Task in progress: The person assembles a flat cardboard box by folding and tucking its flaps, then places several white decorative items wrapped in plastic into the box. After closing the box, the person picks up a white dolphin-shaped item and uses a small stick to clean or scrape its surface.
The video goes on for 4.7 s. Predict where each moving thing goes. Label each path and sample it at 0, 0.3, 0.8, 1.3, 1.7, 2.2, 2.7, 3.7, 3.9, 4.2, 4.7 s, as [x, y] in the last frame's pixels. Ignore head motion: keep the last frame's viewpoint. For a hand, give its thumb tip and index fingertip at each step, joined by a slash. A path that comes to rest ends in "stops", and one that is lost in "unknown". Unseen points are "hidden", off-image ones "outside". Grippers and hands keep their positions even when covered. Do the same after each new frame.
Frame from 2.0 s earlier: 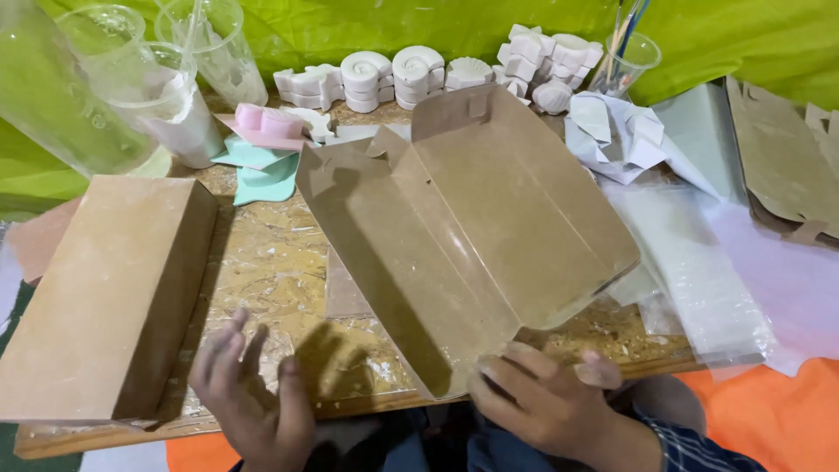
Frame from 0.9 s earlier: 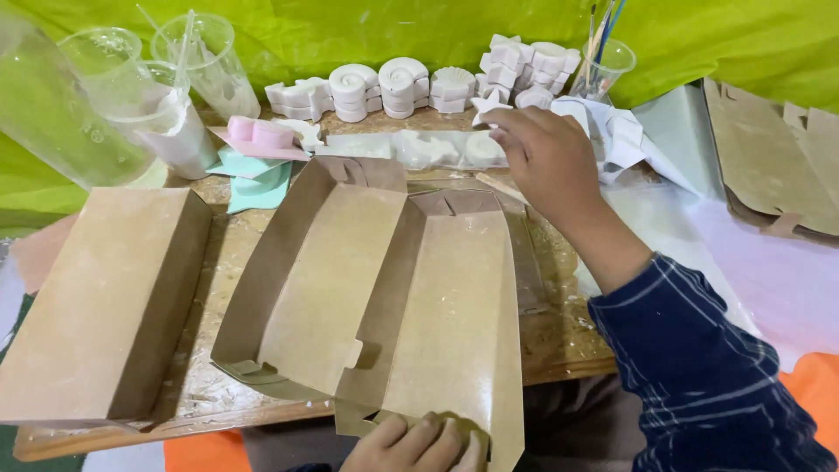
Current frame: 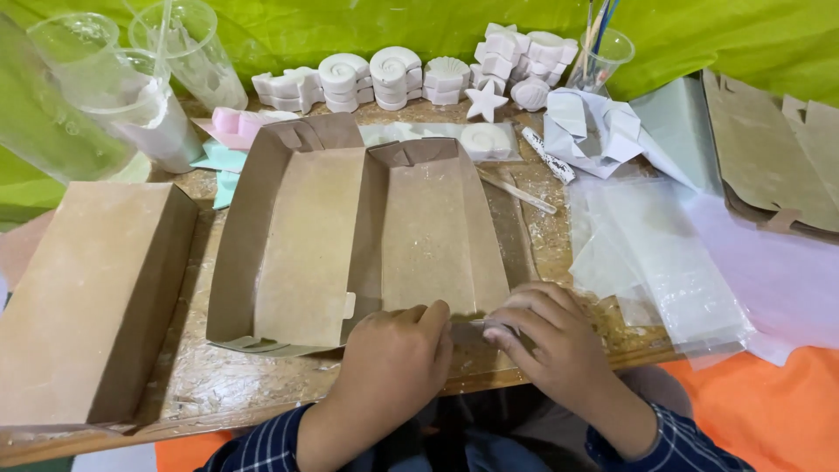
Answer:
brown cardboard clamshell box: [361, 243] [360, 243] [368, 246] [370, 239] [367, 242] [380, 241] [378, 238] [395, 237] [402, 237] [405, 235] [451, 268]
left hand: [437, 324]/[426, 343] [438, 326]/[433, 334] [461, 335]/[469, 349] [462, 340]/[469, 345] [453, 340]/[471, 352] [417, 370]/[433, 326] [383, 339]/[389, 321] [407, 332]/[411, 344] [429, 329]/[428, 348] [444, 331]/[450, 328] [418, 402]/[424, 395]
right hand: [489, 337]/[492, 320] [513, 334]/[508, 331] [509, 338]/[511, 332] [495, 352]/[493, 345] [483, 360]/[477, 344] [516, 327]/[498, 322] [471, 327]/[471, 326] [473, 332]/[470, 335] [480, 335]/[466, 334] [482, 343]/[470, 328] [541, 239]/[553, 188]

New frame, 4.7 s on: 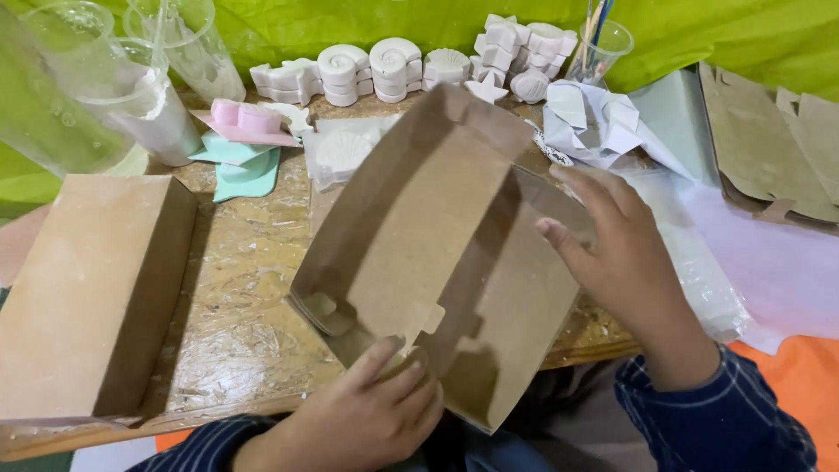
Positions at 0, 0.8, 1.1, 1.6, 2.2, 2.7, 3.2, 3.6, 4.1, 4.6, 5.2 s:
brown cardboard clamshell box: [452, 256] [354, 177] [321, 157] [389, 193] [386, 190] [403, 194] [395, 194] [310, 194] [297, 201] [304, 204] [304, 209]
plastic-wrapped white spiral shell: [491, 127] [491, 127] [491, 127] [512, 82] [535, 34] [360, 248] [338, 253] [250, 309] stops
plastic-wrapped white sea-animal figure: [420, 119] [420, 119] [420, 119] [420, 119] [420, 119] [420, 119] [420, 119] [420, 119] [426, 89] [430, 68] [364, 248]
left hand: [421, 388]/[426, 381] [252, 175]/[180, 137] [215, 162]/[185, 138] [283, 179]/[271, 162] [287, 186]/[276, 163] [314, 184]/[298, 151] [302, 191]/[280, 160] [219, 203]/[196, 183] [198, 214]/[172, 209] [209, 221]/[190, 212] [209, 231]/[204, 222]
right hand: [541, 226]/[552, 175] [505, 164]/[490, 109] [508, 105]/[483, 80] [474, 151]/[458, 116] [540, 93]/[537, 38] [392, 285]/[354, 230] [360, 281]/[335, 238] [469, 52]/[464, 13] [400, 176]/[399, 120] [441, 112]/[447, 71] [395, 259]/[350, 224]

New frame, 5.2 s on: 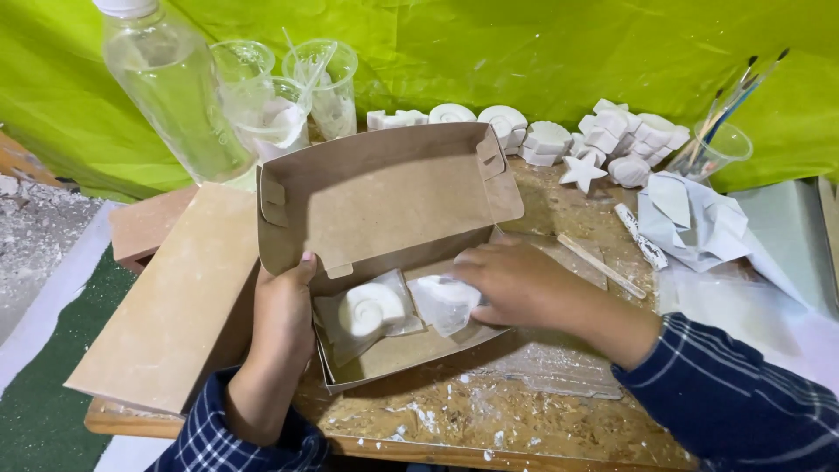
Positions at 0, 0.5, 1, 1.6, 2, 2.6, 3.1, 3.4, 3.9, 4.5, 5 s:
brown cardboard clamshell box: [399, 254] [364, 272] [342, 279] [346, 276] [340, 277] [344, 281] [346, 277] [349, 277] [469, 268] [500, 252] [499, 243]
plastic-wrapped white sea-animal figure: [443, 302] [527, 283] stops
plastic-wrapped white scallop shell: hidden [471, 199] [473, 181] [474, 166] [410, 312] [452, 325] stops
plastic-wrapped white rounded figure: hidden hidden hidden hidden [460, 193] [460, 193] [471, 179] [475, 174] [579, 284] [525, 332] [542, 321]
left hand: [312, 258]/[309, 248] [273, 311]/[268, 299] [253, 326]/[238, 318] [255, 322]/[234, 305] [259, 312]/[232, 287] [258, 317]/[227, 289] [258, 316]/[228, 289] [259, 317]/[229, 288] [383, 263]/[359, 214] [411, 222]/[397, 181] [409, 229]/[400, 196]
right hand: [475, 321]/[436, 276] [515, 179]/[505, 156] [424, 222]/[416, 187] [484, 193]/[475, 152] [443, 338]/[390, 285] [417, 262]/[387, 258] [446, 197]/[434, 180] [482, 197]/[476, 154] [619, 318]/[599, 224] [547, 357]/[519, 304] [768, 125]/[749, 126]

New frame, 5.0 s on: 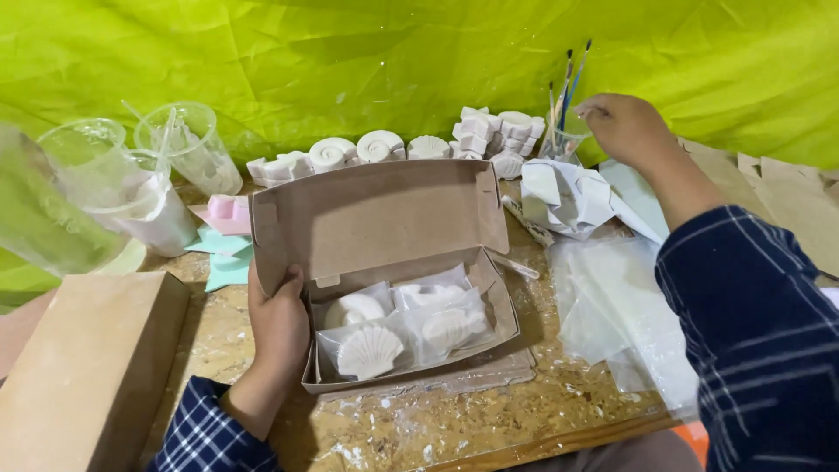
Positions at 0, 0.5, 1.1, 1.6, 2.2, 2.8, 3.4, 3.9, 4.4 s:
small orange paint tube: hidden hidden hidden hidden [531, 163] [411, 308] [411, 308] hidden hidden
blue paintbrush: [573, 92] [573, 92] [573, 92] [573, 92] [573, 92] [573, 92] [592, 92] [482, 146] [355, 315]
left hand: [295, 275]/[282, 244] [295, 272]/[283, 243] [294, 271]/[280, 241] [292, 270]/[276, 242] [297, 268]/[285, 241] [297, 273]/[283, 244] [299, 272]/[286, 239] [308, 278]/[284, 235] [253, 257]/[255, 220]
right hand: [587, 109]/[578, 110] [576, 129]/[593, 122] [578, 131]/[590, 127] [572, 131]/[590, 122] [552, 155]/[534, 164] [481, 208]/[474, 209] [596, 76]/[597, 80] [498, 142]/[488, 149] [378, 294]/[368, 276]

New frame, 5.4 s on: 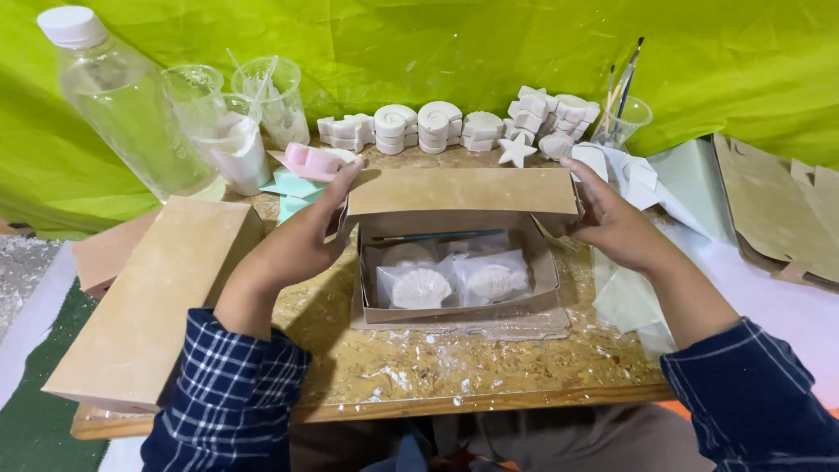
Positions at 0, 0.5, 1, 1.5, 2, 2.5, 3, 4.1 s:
brown cardboard clamshell box: [461, 239] [461, 263] [456, 262] [456, 266] [451, 262] [420, 315] [78, 322] [137, 281]
left hand: [345, 235]/[357, 148] [340, 326]/[387, 267] [377, 342]/[395, 291] [373, 298]/[360, 266] [390, 269]/[368, 271] [320, 361]/[342, 329] outside outside
right hand: [565, 234]/[562, 152] [573, 285]/[560, 248] [558, 314]/[529, 271] [559, 281]/[555, 245] [538, 257]/[534, 264] [549, 276]/[534, 238] [612, 313]/[593, 280] [566, 319]/[547, 299]

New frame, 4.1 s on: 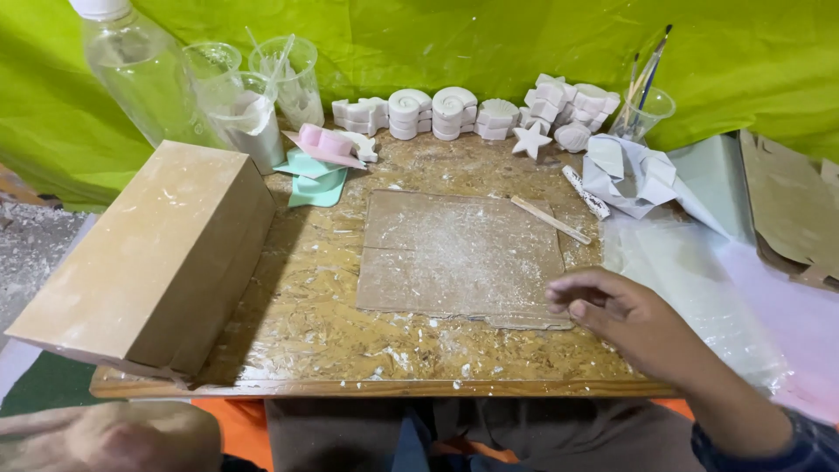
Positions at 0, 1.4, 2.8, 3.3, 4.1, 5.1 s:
white plaster dolphin: [359, 146] [383, 139] [436, 201] [454, 241] [455, 228] [454, 229]
small wooden stick: [549, 219] hidden [549, 172] [492, 222] [480, 229] [481, 229]
left hand: [134, 448]/[115, 444] [366, 186]/[363, 156] [407, 176]/[441, 187] [462, 262]/[461, 219] [464, 251]/[449, 196] [464, 252]/[452, 202]
right hand: [571, 309]/[553, 289] [405, 124]/[391, 115] [548, 192]/[550, 173] [504, 260]/[492, 239] [503, 283]/[490, 245] [500, 281]/[490, 250]

